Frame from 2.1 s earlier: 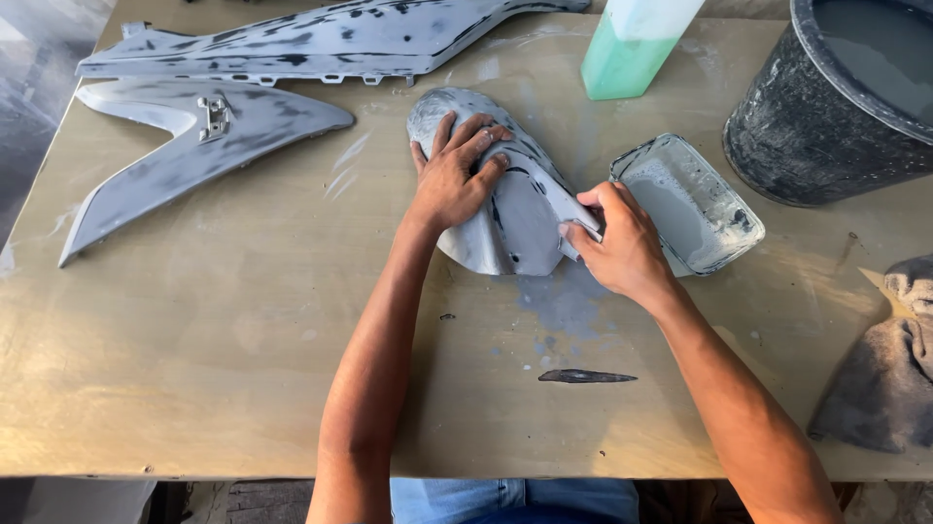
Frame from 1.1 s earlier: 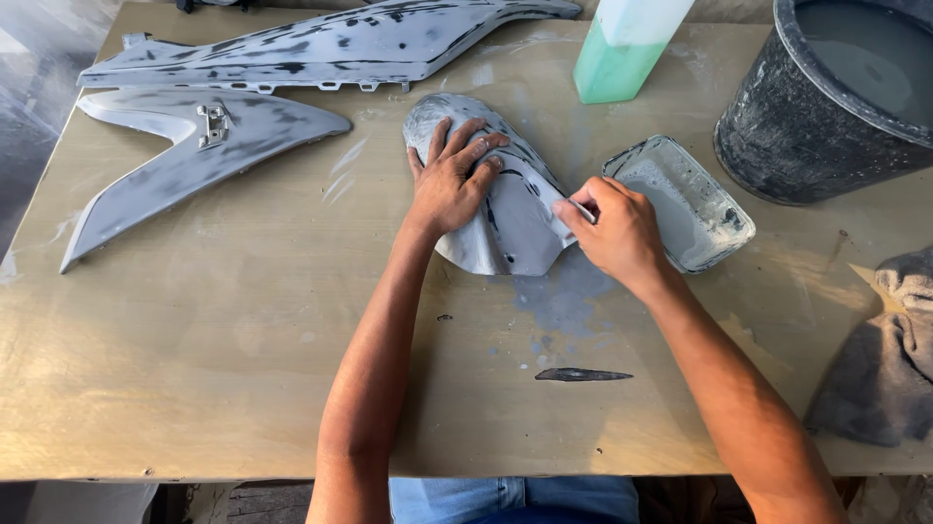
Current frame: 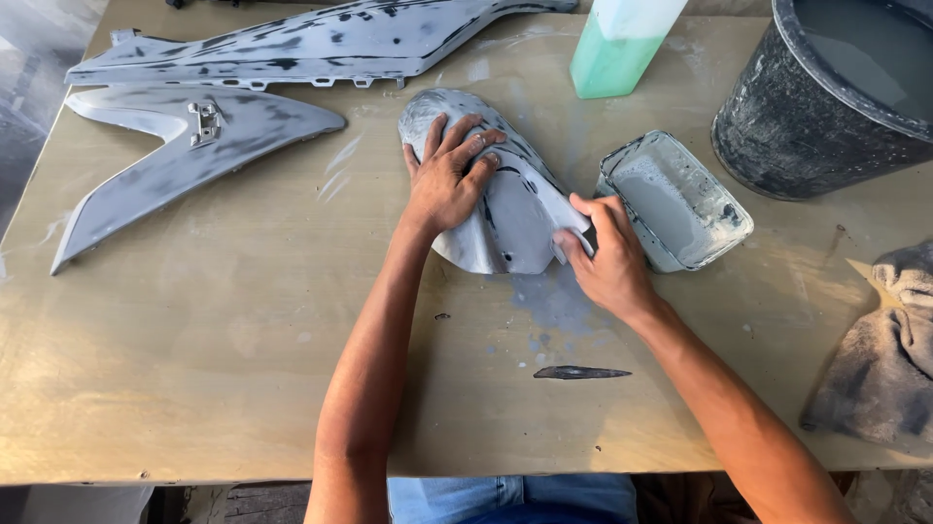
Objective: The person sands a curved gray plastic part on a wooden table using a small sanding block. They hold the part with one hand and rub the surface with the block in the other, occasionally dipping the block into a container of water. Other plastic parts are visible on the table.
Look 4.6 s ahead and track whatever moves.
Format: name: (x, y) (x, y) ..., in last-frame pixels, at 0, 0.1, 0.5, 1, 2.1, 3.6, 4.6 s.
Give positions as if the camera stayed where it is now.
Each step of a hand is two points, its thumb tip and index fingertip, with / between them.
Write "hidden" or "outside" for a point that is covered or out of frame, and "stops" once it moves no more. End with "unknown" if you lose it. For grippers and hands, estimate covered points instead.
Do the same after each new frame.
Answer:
small sanding block: (571, 243) (575, 243) (577, 241) (590, 222) (585, 218) (654, 180) (567, 212)
left hand: (493, 161)/(504, 137) (493, 161)/(505, 137) (492, 160)/(503, 136) (491, 161)/(503, 135) (490, 157)/(502, 131) (498, 163)/(505, 134) (518, 183)/(522, 153)
right hand: (555, 232)/(571, 204) (559, 233)/(572, 207) (562, 228)/(575, 205) (567, 217)/(587, 221) (569, 216)/(587, 224) (661, 182)/(650, 178) (555, 215)/(574, 188)

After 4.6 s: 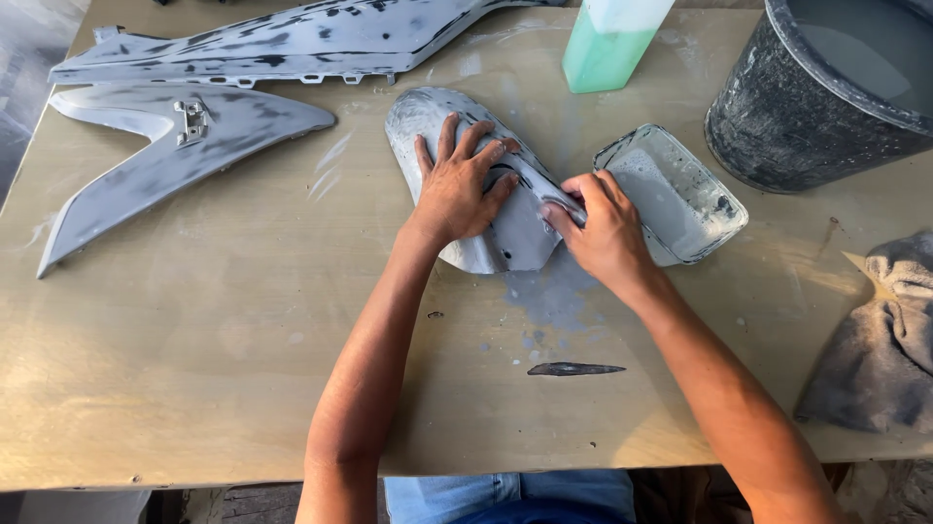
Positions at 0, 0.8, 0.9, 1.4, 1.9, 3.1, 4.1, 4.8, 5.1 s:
small sanding block: (560, 210) (569, 212) (569, 210) (566, 222) (536, 214) (545, 216) hidden hidden hidden
left hand: (510, 182)/(513, 151) (508, 182)/(511, 152) (508, 182)/(512, 151) (510, 189)/(514, 152) (510, 197)/(525, 166) (501, 177)/(513, 142) (480, 163)/(496, 136) (472, 166)/(489, 131) (471, 164)/(492, 130)
right hand: (548, 213)/(566, 185) (555, 208)/(566, 197) (557, 208)/(563, 194) (552, 219)/(579, 199) (526, 203)/(542, 200) (522, 292)/(537, 222) (495, 255)/(509, 187) (487, 252)/(504, 183) (521, 303)/(530, 227)

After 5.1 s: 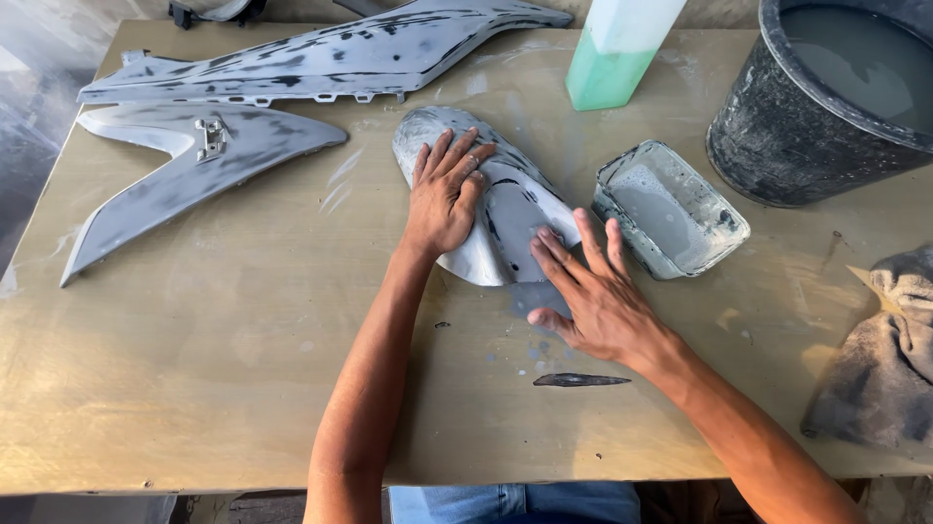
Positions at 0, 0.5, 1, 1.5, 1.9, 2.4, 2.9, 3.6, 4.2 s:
right hand: (524, 315)/(533, 240) (499, 296)/(510, 217) (489, 259)/(494, 198) (503, 285)/(504, 218) (518, 306)/(518, 233) (492, 264)/(499, 201) (503, 279)/(511, 213) (498, 261)/(510, 198) (508, 279)/(523, 214)

